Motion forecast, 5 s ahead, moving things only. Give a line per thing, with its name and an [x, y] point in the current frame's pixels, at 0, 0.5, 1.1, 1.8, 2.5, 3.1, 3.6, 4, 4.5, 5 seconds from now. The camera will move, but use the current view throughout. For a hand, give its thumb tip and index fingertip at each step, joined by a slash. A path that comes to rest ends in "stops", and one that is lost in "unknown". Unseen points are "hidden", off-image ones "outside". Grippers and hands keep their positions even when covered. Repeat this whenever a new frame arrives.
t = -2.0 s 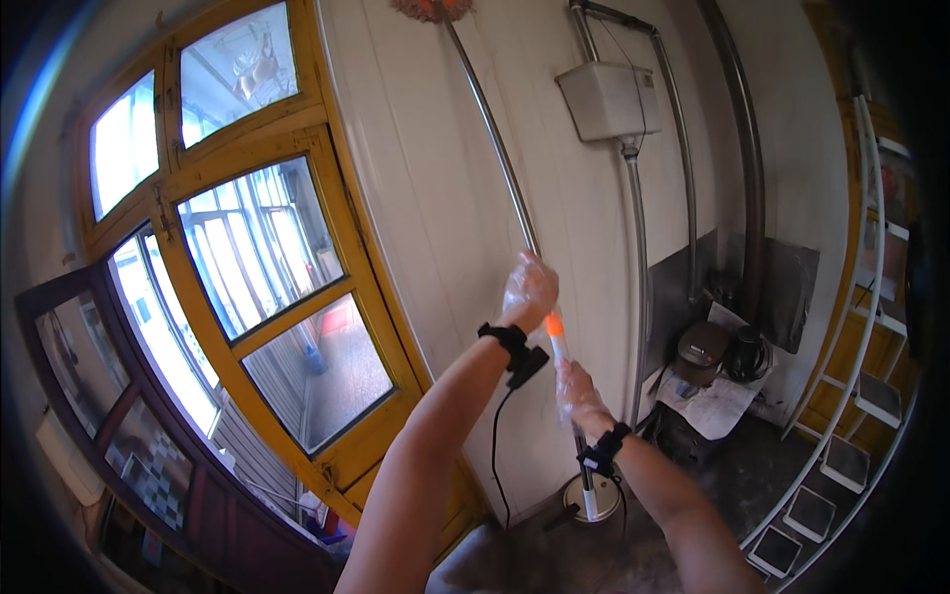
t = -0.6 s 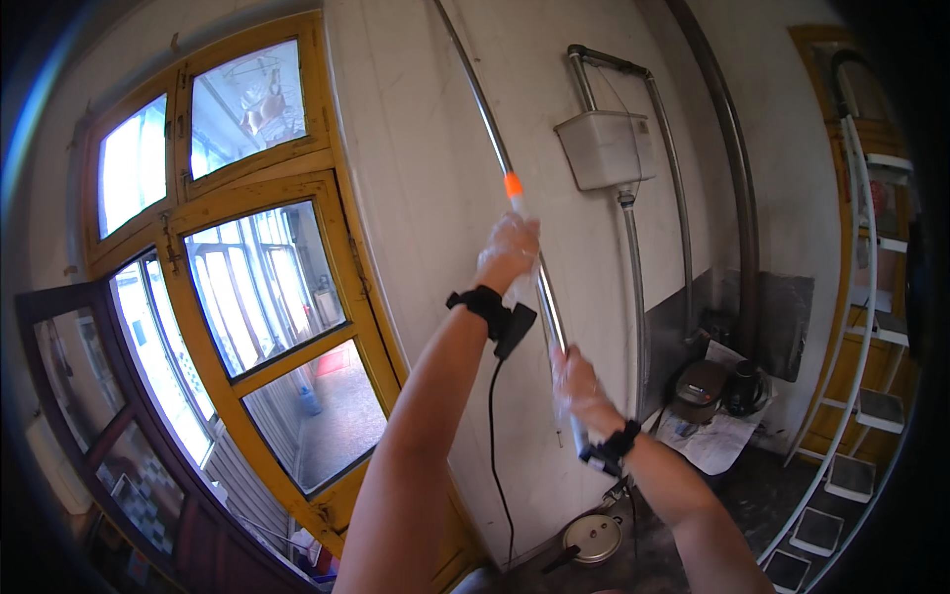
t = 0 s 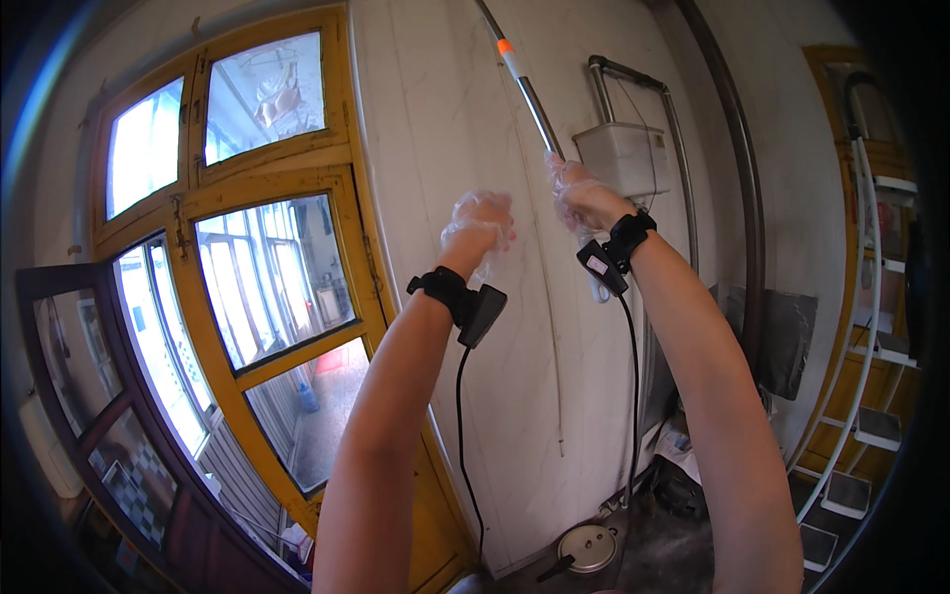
long-handled mop with round orange head: [505, 48] [529, 196] [470, 62] [517, 265] [475, 179] [549, 435] [455, 115] [398, 41] [434, 24] [484, 29]
left hand: [512, 202]/[507, 212] [526, 208]/[517, 224] [528, 171]/[521, 141] [567, 401]/[562, 392] [509, 239]/[502, 227] [573, 463]/[576, 449] [491, 189]/[465, 161] [423, 127]/[416, 116] [450, 93]/[451, 90] [499, 85]/[494, 89]
right hand: [551, 187]/[551, 186] [579, 380]/[573, 389] [523, 225]/[526, 230] [558, 423]/[556, 426] [532, 346]/[539, 361] [577, 531]/[588, 527] [515, 300]/[525, 306] [464, 203]/[459, 219] [537, 181]/[514, 205] [568, 180]/[545, 201]

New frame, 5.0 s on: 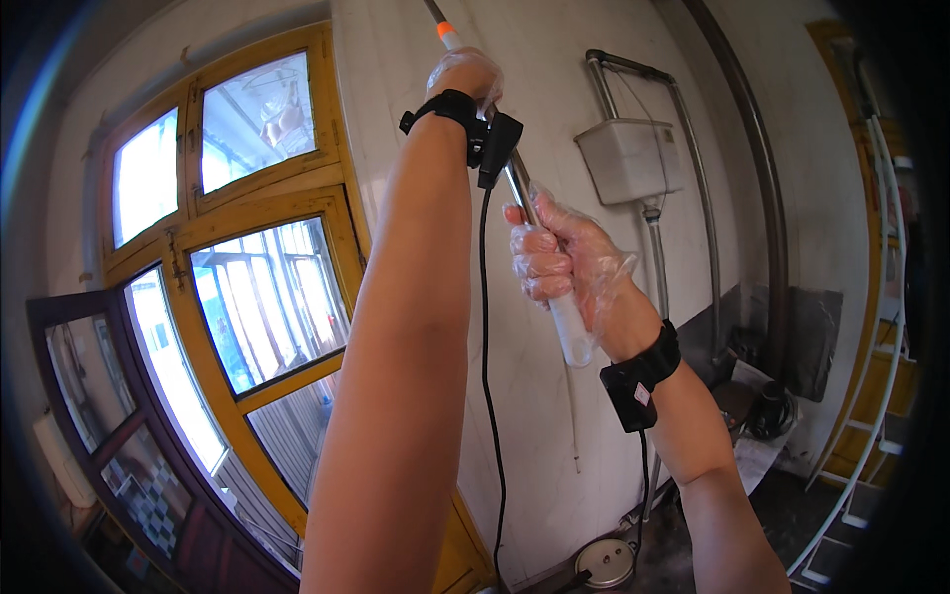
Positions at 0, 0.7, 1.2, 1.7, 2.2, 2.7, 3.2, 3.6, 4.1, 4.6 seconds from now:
long-handled mop with round orange head: [444, 30] [467, 38] [507, 172] [538, 420] [642, 541] [764, 433] [770, 174] [728, 69] [739, 51] [734, 74]
left hand: [479, 89]/[474, 94] [494, 103]/[492, 105] [525, 196]/[506, 196] [565, 439]/[541, 420] [668, 562]/[636, 548] [760, 453]/[740, 446] [766, 245]/[765, 258] [769, 174]/[769, 181] [762, 134]/[759, 135] [752, 132]/[747, 135]
right hand: [547, 191]/[520, 217] [562, 211]/[527, 246] [593, 464]/[553, 492] outside unknown

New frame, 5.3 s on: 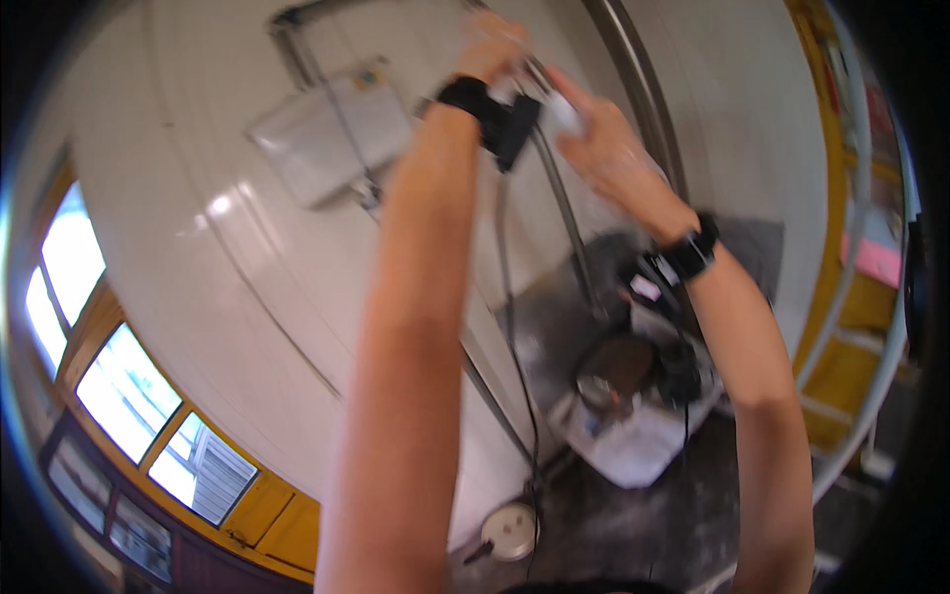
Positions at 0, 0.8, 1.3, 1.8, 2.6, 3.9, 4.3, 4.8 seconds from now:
long-handled mop with round orange head: [472, 4] [511, 62] [531, 96] outside outside outside outside outside
right hand: [562, 125]/[555, 73] [484, 315]/[469, 269] [607, 162]/[586, 149] [619, 104]/[603, 100] [646, 62]/[633, 58] [624, 65]/[624, 92] [601, 77]/[604, 105] [627, 77]/[630, 104]

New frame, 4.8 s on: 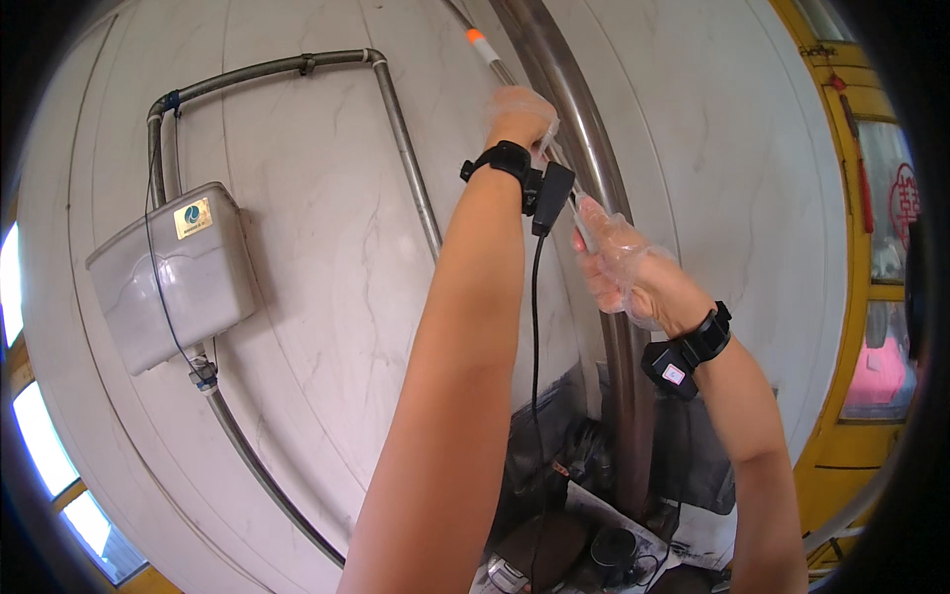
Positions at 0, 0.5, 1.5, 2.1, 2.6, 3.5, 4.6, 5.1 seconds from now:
long-handled mop with round orange head: [473, 36] [473, 29] [459, 30] [424, 52] [457, 41] [455, 87] [445, 107] [313, 63]
left hand: [527, 129]/[524, 133] [546, 117]/[542, 120] [542, 111]/[546, 128] [499, 146]/[502, 160] [526, 195]/[510, 175] [528, 227]/[495, 213] [531, 257]/[489, 233] [395, 213]/[372, 211]
right hand: [587, 196]/[588, 249] [599, 198]/[609, 251] [578, 295]/[604, 288] [557, 288]/[544, 324] [563, 232]/[562, 261] [528, 307]/[538, 313] [531, 340]/[544, 350] [407, 311]/[426, 324]

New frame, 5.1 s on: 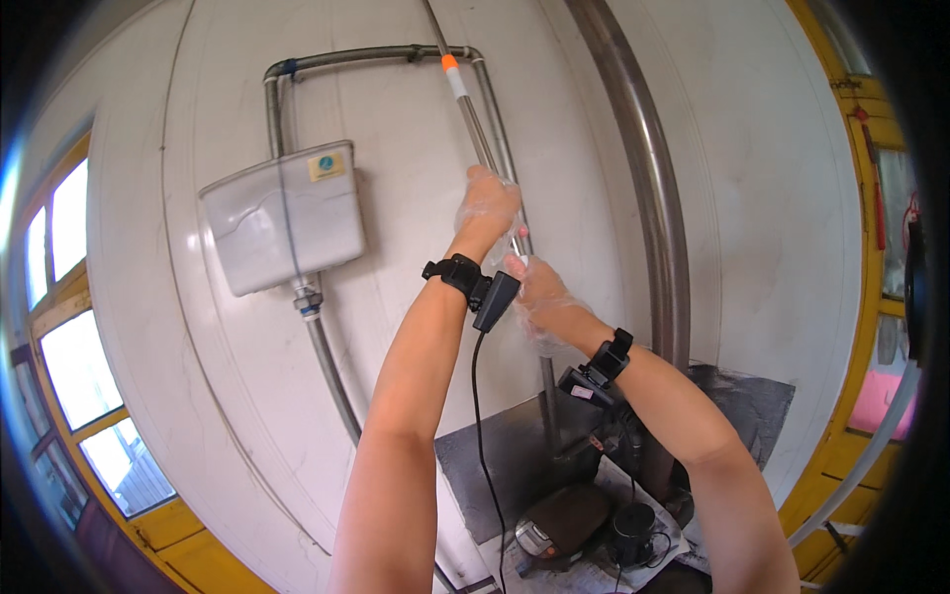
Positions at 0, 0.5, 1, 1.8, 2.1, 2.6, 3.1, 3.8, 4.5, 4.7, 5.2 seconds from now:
long-handled mop with round orange head: [448, 62] [271, 91] [182, 110] [360, 249] [375, 198] [343, 166] [402, 200] [535, 342] [494, 318] [463, 202] [448, 232]
left hand: [504, 187]/[483, 184] [363, 211]/[347, 211] [281, 191]/[278, 192] [452, 363]/[430, 348] [454, 289]/[429, 281] [421, 272]/[414, 272] [469, 269]/[438, 245] [545, 413]/[549, 393] [522, 401]/[502, 377] [518, 329]/[491, 308] [508, 320]/[481, 296]
right hand: [509, 262]/[517, 277] [371, 306]/[397, 330] [360, 400]/[358, 472] [526, 545]/[530, 559] [517, 504]/[523, 507] [492, 452]/[508, 450] [543, 472]/[554, 471] [584, 548]/[587, 548] [536, 557]/[543, 559] [531, 494]/[539, 483] [513, 532]/[529, 521]

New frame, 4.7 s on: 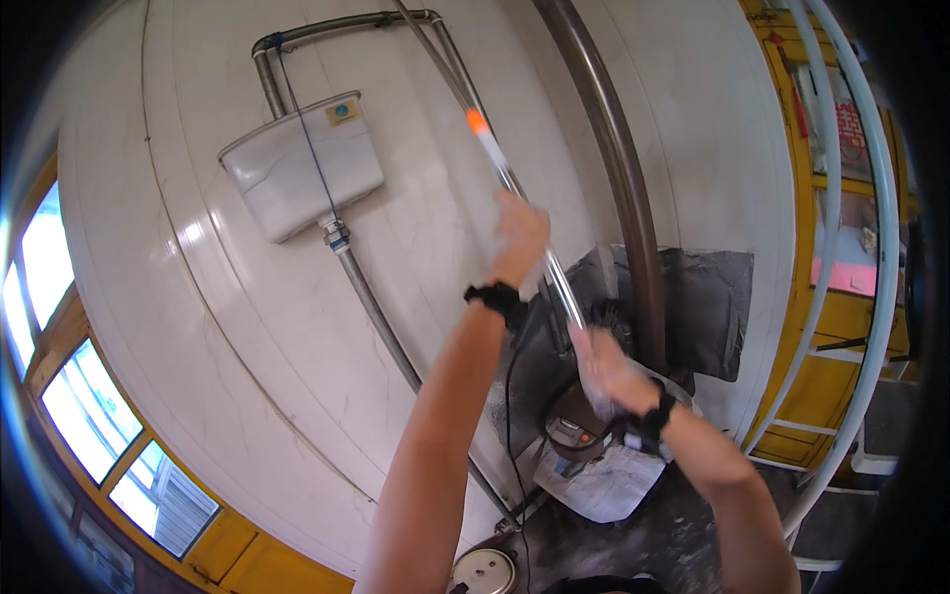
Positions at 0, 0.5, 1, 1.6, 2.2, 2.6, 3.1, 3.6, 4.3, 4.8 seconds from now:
long-handled mop with round orange head: [477, 120] [473, 142] [479, 24] [521, 103] [513, 138] [470, 175] [400, 251] [193, 239] [281, 536] [215, 554]
left hand: [534, 210]/[507, 200] [526, 204]/[498, 192] [558, 147]/[534, 128] [568, 190]/[538, 181] [533, 162]/[507, 152] [510, 182]/[503, 179] [460, 252]/[453, 250] [323, 218]/[334, 215] [364, 522]/[369, 477] [288, 536]/[286, 500]
right hand: [578, 341]/[579, 335] [579, 370]/[585, 364] [589, 222]/[580, 230] [597, 314]/[598, 323] [587, 353]/[590, 368] [572, 461]/[570, 501] [549, 590]/outside outside unknown

